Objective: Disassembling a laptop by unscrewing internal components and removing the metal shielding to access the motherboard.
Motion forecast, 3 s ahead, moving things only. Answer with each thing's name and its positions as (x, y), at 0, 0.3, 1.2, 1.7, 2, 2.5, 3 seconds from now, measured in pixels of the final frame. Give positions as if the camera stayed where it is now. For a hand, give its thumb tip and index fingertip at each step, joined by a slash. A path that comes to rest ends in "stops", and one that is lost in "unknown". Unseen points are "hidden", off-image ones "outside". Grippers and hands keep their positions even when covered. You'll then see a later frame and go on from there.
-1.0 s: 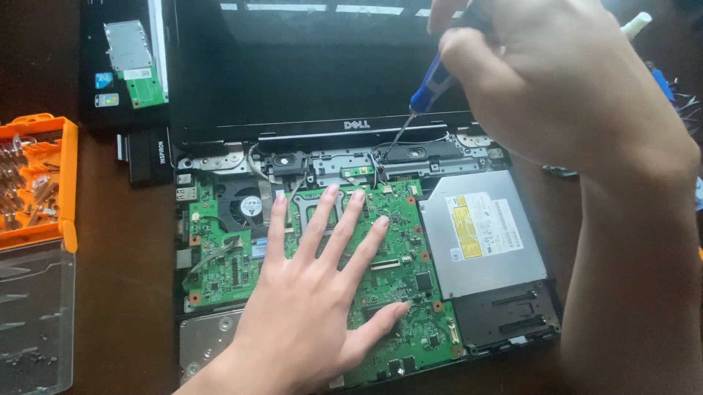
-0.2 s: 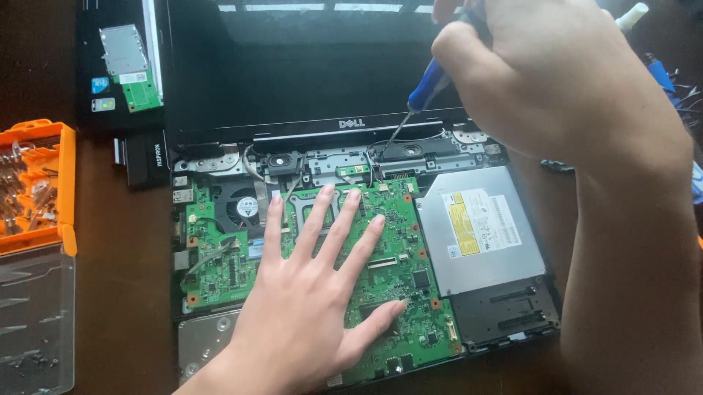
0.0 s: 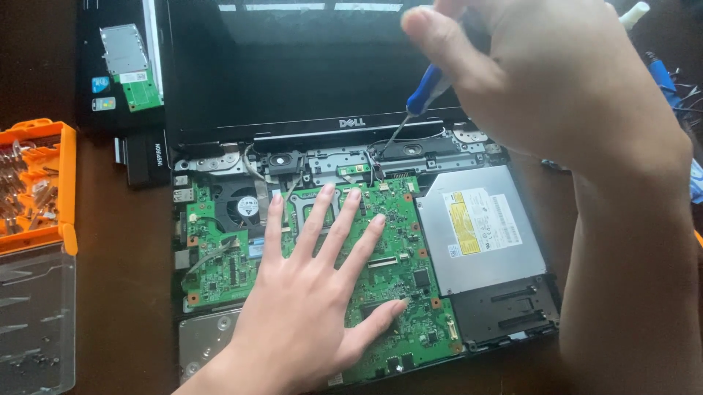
blue-handled screwdriver: (426, 88) (420, 91) (418, 92) (414, 94) (415, 97) (419, 91) (420, 92)
right hand: (422, 16)/(445, 32) (412, 32)/(438, 53) (392, 22)/(429, 51) (408, 37)/(430, 47) (373, 37)/(433, 73) (397, 38)/(431, 48) (421, 52)/(434, 42)

